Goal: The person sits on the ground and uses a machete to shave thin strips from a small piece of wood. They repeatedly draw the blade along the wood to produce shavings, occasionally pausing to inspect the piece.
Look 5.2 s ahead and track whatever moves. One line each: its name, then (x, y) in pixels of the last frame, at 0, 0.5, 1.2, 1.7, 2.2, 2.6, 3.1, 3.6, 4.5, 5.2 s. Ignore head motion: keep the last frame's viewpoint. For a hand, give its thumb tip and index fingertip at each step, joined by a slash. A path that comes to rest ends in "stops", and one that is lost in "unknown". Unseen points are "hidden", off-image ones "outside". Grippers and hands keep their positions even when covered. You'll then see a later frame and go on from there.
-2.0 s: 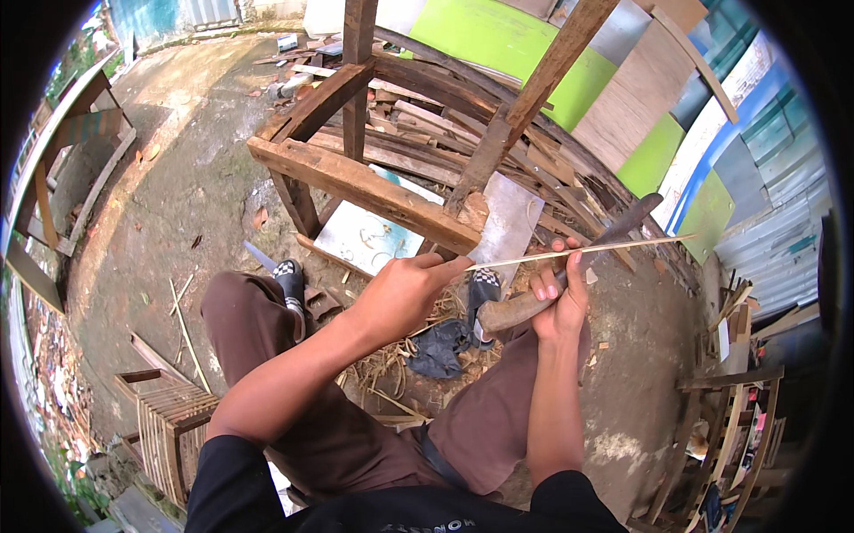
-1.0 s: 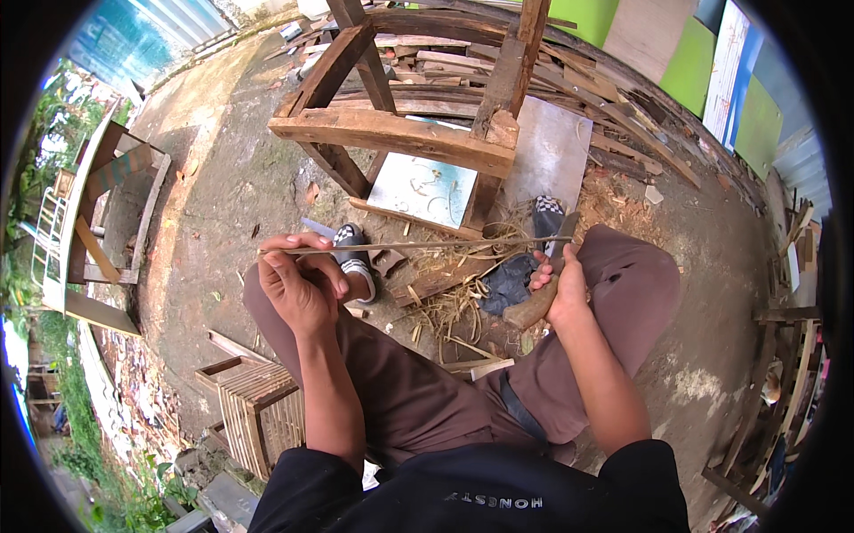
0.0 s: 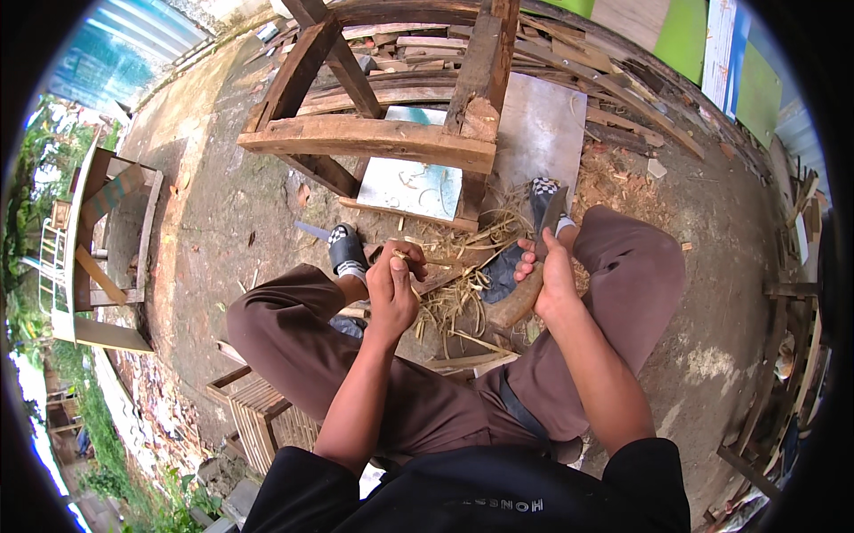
machete with wooden handle: (544, 247) (511, 266) (437, 277) (427, 281) (421, 278) (425, 271) (420, 274) (440, 273) (429, 275) (423, 269)
long thin bamboo strip: (438, 263) (429, 267) (393, 279) (387, 270) (379, 265) (387, 260) (389, 263) stops
left hand: (397, 255)/(417, 259) (358, 237)/(390, 255) (316, 263)/(352, 291) (316, 270)/(356, 295) (301, 267)/(340, 289) (303, 265)/(352, 283) (312, 258)/(357, 285) (312, 260)/(356, 286) (313, 262)/(358, 289) (322, 254)/(356, 283)
right hand: (546, 229)/(524, 243) (505, 266)/(497, 270) (452, 296)/(449, 287) (448, 300)/(446, 289) (445, 303)/(441, 288) (449, 299)/(445, 282) (448, 298)/(442, 278) (461, 295)/(459, 284) (456, 302)/(451, 293) (450, 290)/(458, 309)

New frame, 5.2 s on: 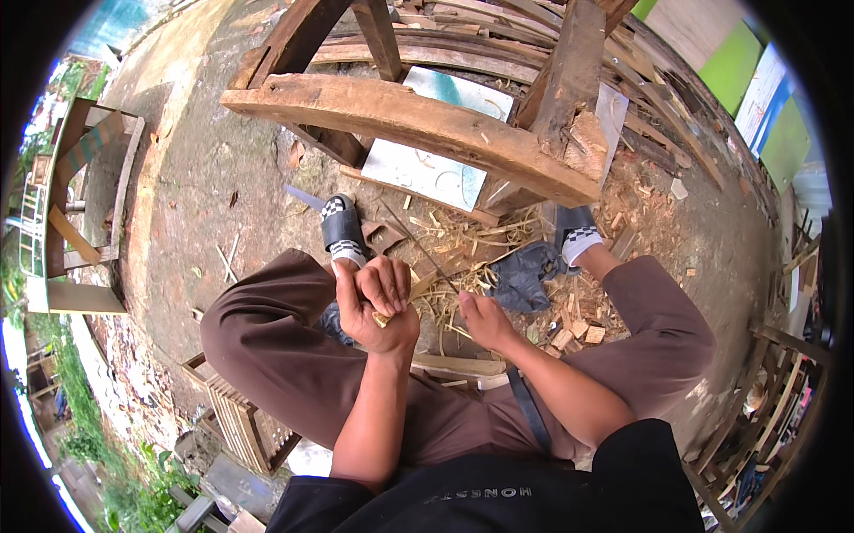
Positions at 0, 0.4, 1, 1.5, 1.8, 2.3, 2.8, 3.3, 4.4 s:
machete with wooden handle: (434, 264) (418, 274) (433, 265) (421, 268) (461, 263) (431, 261) (435, 267) (438, 263) (442, 264)
long thin bamboo strip: (424, 284) (429, 291) (421, 286) (422, 290) (426, 285) (417, 286) (412, 284) (417, 284) (388, 282)
left hand: (330, 263)/(374, 306) (335, 272)/(389, 321) (320, 268)/(371, 316) (323, 271)/(374, 318) (327, 269)/(380, 317) (322, 276)/(376, 319) (314, 273)/(366, 316) (321, 273)/(374, 316) (292, 273)/(338, 313)
right hand: (464, 294)/(467, 312) (454, 313)/(457, 330) (456, 300)/(461, 317) (451, 306)/(458, 318) (477, 291)/(487, 314) (455, 292)/(460, 308) (450, 298)/(455, 317) (457, 290)/(464, 311) (458, 291)/(463, 309)

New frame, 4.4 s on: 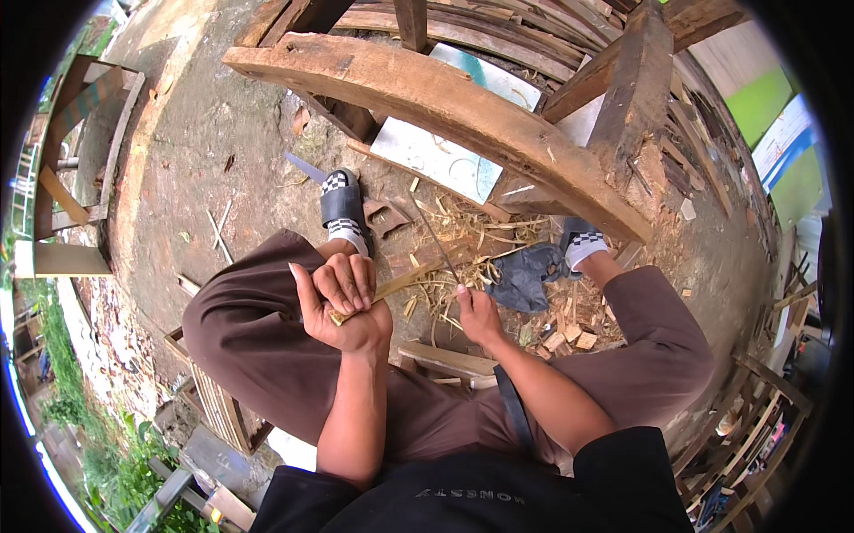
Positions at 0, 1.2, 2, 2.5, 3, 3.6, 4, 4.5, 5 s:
machete with wooden handle: (444, 255) (427, 275) (450, 270) (448, 265) (451, 265) (449, 269) (460, 260) (457, 284) (483, 276)
long thin bamboo strip: (396, 284) (392, 288) (442, 312) (453, 305) (436, 303) (440, 294) (427, 290) (434, 290) (453, 281)
left hand: (289, 266)/(339, 314) (287, 270)/(341, 312) (316, 268)/(370, 314) (326, 267)/(384, 318) (311, 267)/(367, 312) (311, 270)/(372, 315) (301, 271)/(360, 314) (334, 287)/(400, 329) (354, 281)/(412, 324)
right hand: (459, 285)/(461, 303) (455, 305)/(460, 314) (465, 301)/(469, 313) (467, 299)/(467, 314) (466, 297)/(470, 313) (470, 299)/(473, 312) (479, 294)/(480, 303) (481, 309)/(481, 313) (496, 295)/(501, 308)

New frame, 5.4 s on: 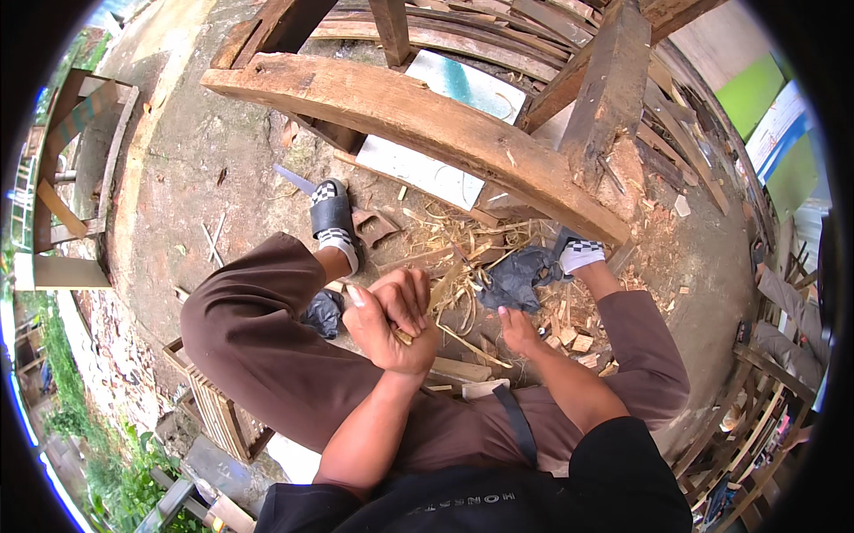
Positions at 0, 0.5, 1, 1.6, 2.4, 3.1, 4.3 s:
machete with wooden handle: (486, 285) (489, 281) (487, 274) (468, 240) (453, 242) (466, 241) (466, 241)
long thin bamboo strip: (436, 293) (445, 284) (369, 277) (352, 266) (461, 243) stops
left hand: (345, 291)/(406, 336) (351, 291)/(411, 332) (239, 276)/(290, 302) (243, 282)/(287, 281) (379, 249)/(394, 252) (385, 276)/(377, 277) (343, 316)/(346, 317)
right hand: (501, 306)/(499, 318) (501, 304)/(505, 317) (503, 295)/(507, 307) (486, 268)/(491, 251) (451, 266)/(459, 265) (371, 238)/(373, 230) (356, 289)/(361, 272)

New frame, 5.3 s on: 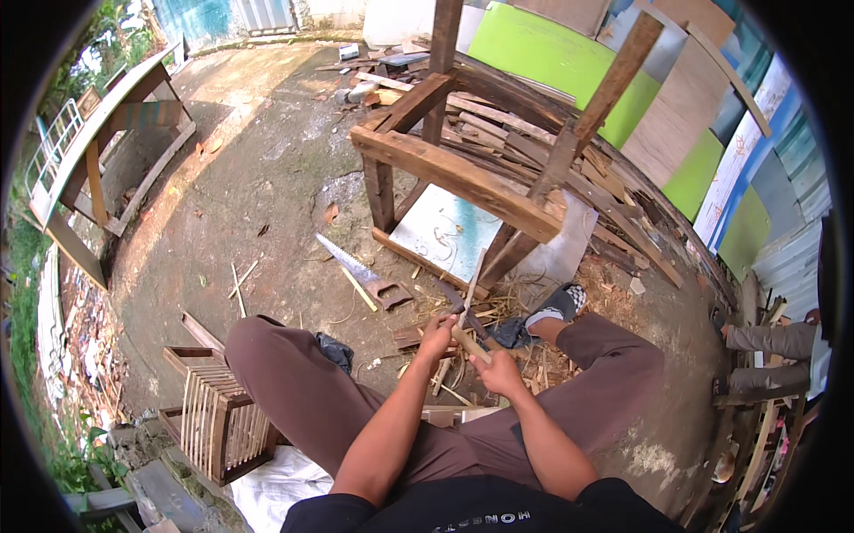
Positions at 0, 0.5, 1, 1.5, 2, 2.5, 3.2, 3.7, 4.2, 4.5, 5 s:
machete with wooden handle: (462, 308) (462, 308) (462, 308) (462, 308) (462, 308) (467, 308) (453, 309) (452, 300) (510, 315) (508, 316) (499, 317)
long thin bamboo strip: (463, 316) (463, 316) (463, 316) (463, 316) (463, 316) (461, 317) (382, 290) (338, 305) (366, 312) (370, 334) (450, 326)
claw hammer with wooden handle: (468, 342) (544, 319) (617, 288) (653, 304) (653, 304) (653, 304) hidden hidden hidden hidden hidden
left hand: (452, 318)/(452, 319) (504, 314)/(494, 310) (581, 283)/(577, 267) (555, 311)/(553, 291) (464, 337)/(450, 322) (456, 350)/(448, 340) (397, 301)/(404, 298) (352, 304)/(356, 296) (266, 295)/(280, 267) (222, 324)/(272, 322) (360, 333)/(406, 351)
right hand: (469, 358)/(483, 369) (529, 329)/(523, 349) (615, 296)/(615, 309) (586, 300)/(590, 305) (492, 321)/(492, 319) (477, 357)/(482, 345) (457, 328)/(463, 335) (467, 330)/(469, 340) (490, 350)/(493, 344) (489, 352)/(490, 345) (497, 336)/(481, 343)

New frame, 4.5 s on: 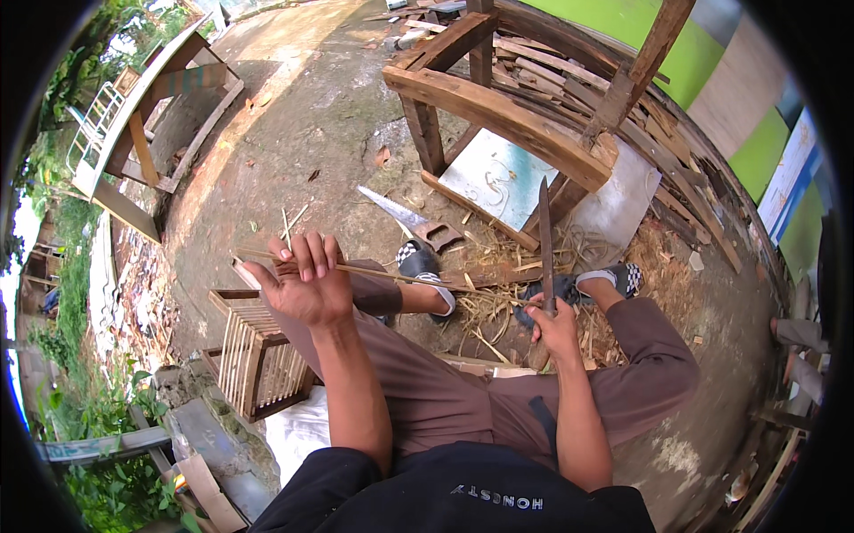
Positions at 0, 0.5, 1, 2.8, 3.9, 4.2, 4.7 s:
machete with wooden handle: (547, 270) (543, 264) (514, 268) (517, 257) (525, 274) (523, 275) (530, 283)
long thin bamboo strip: (380, 274) (468, 278) (479, 270) (496, 264) (483, 261) (483, 261) (481, 252)
left hand: (243, 263)/(287, 261) (385, 275)/(436, 297) (414, 263)/(461, 276) (458, 257)/(475, 279) (433, 242)/(454, 260) (434, 245)/(454, 261) (418, 234)/(451, 250)
right hand: (531, 308)/(533, 301) (539, 292)/(524, 298) (511, 304)/(510, 296) (519, 307)/(519, 315) (515, 299)/(514, 290) (517, 300)/(517, 292) (530, 304)/(531, 303)

